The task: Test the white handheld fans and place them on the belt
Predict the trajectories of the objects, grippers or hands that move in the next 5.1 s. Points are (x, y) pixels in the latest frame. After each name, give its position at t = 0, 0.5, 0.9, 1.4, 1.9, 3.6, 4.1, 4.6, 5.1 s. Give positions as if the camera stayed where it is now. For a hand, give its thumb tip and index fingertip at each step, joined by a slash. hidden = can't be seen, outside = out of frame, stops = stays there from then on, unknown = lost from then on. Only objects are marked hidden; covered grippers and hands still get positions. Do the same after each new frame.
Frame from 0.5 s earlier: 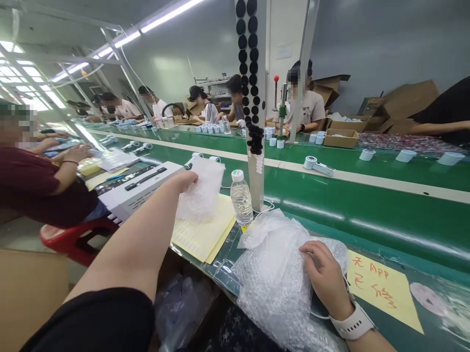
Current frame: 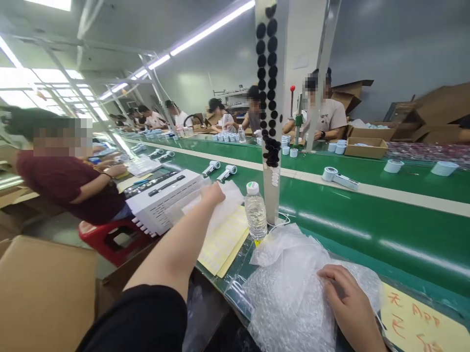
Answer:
bunch of bubble wrap bags: (290, 293) (290, 293) (290, 293) (290, 293) (290, 293) (322, 313) (324, 313) (302, 304) (310, 314)
flat stack of bubble wrap bags: (220, 203) (216, 205) (218, 206) (203, 203) (207, 210) stops
left hand: (223, 193)/(218, 189) (214, 199)/(208, 196) (215, 200)/(210, 198) (197, 195)/(196, 189) (245, 219)/(246, 207) (260, 273)/(262, 261) (302, 306)/(301, 289) (276, 269)/(251, 243) (274, 271)/(285, 274)
right hand: (327, 280)/(317, 277) (324, 278)/(315, 275) (324, 278)/(314, 276) (324, 279)/(316, 276) (321, 279)/(322, 255) (371, 281)/(368, 264) (350, 308)/(346, 282) (414, 319)/(418, 304) (333, 306)/(325, 278)

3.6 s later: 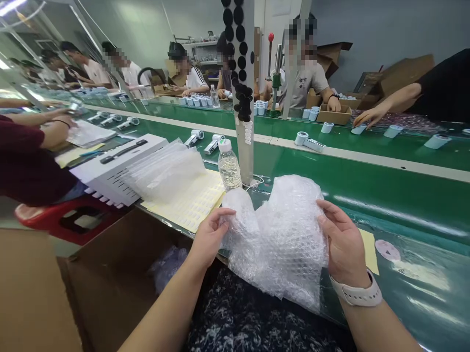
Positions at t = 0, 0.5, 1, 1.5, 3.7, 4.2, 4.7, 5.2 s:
bunch of bubble wrap bags: (279, 240) (279, 236) (260, 234) (267, 239) (235, 238) (252, 264) (210, 237) (211, 230)
bubble wrap bag: hidden hidden hidden hidden (281, 223) (300, 221) (300, 221) (290, 213)
left hand: (231, 224)/(234, 215) (265, 238)/(266, 229) (245, 217)/(223, 201) (242, 216)/(253, 220) (232, 240)/(229, 229) (253, 252)/(256, 241) (204, 220)/(217, 215) (202, 224)/(211, 214)
right hand: (318, 214)/(318, 204) (300, 233)/(300, 217) (341, 231)/(346, 222) (289, 234)/(285, 218) (299, 218)/(298, 202) (269, 270)/(257, 239) (294, 243)/(296, 225) (308, 232)/(306, 218)

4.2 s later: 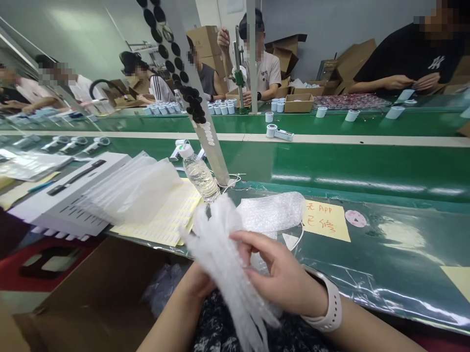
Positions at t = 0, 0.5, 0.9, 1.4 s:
bunch of bubble wrap bags: (228, 266) (186, 249) (187, 241) (179, 244)
bubble wrap bag: (270, 212) (270, 212) (261, 207) (261, 209)
left hand: (229, 253)/(233, 242) (176, 234)/(192, 225) (175, 238)/(185, 225) (173, 240)/(184, 228)
right hand: (242, 268)/(225, 241) (272, 234)/(274, 216) (285, 220)/(283, 207) (280, 204)/(279, 205)

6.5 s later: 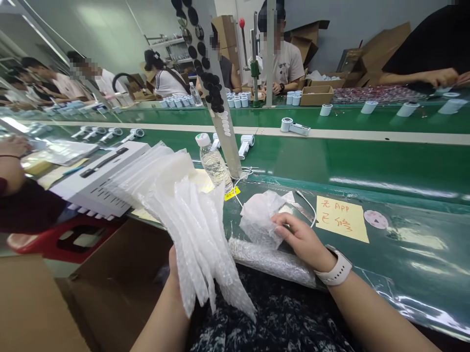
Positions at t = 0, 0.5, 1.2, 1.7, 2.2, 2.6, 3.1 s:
bunch of bubble wrap bags: (202, 249) (215, 248) (234, 247) (241, 244) (199, 202) (177, 181) (180, 183)
crumpled bubble wrap bag: (263, 217) (257, 243) (258, 233) hidden hidden hidden hidden
right hand: (274, 226)/(276, 233) (281, 249)/(274, 262) (268, 263)/(262, 265) (258, 239)/(255, 230) (263, 235)/(259, 229) (263, 236)/(256, 228) (263, 240)/(255, 232)

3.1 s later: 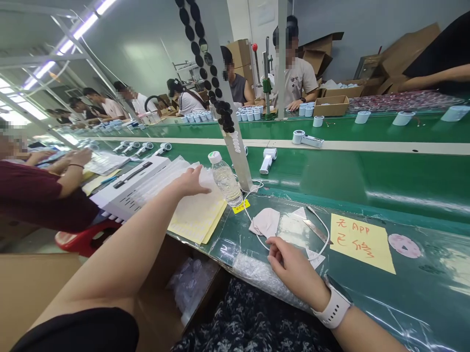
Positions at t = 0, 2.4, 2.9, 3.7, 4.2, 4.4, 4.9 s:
bunch of bubble wrap bags: (195, 194) (181, 198) stops
bubble wrap bag: hidden (209, 275) (205, 269) (141, 190) (194, 186) (197, 187) (186, 182)
left hand: (208, 191)/(201, 165) (212, 261)/(209, 259) (206, 267)/(207, 266) (152, 202)/(149, 199) (205, 198)/(201, 198) (207, 201)/(201, 201) (189, 203)/(201, 192)

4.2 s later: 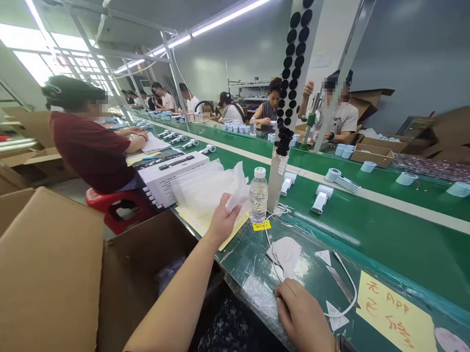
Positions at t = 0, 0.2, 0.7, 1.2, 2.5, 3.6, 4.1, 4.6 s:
bubble wrap bag: (234, 191) (235, 192) (227, 184) (230, 192) (233, 208) stops
left hand: (241, 205)/(236, 204) (240, 208)/(234, 206) (223, 204)/(235, 197) (226, 200)/(229, 197) (204, 198)/(197, 197) outside outside unknown

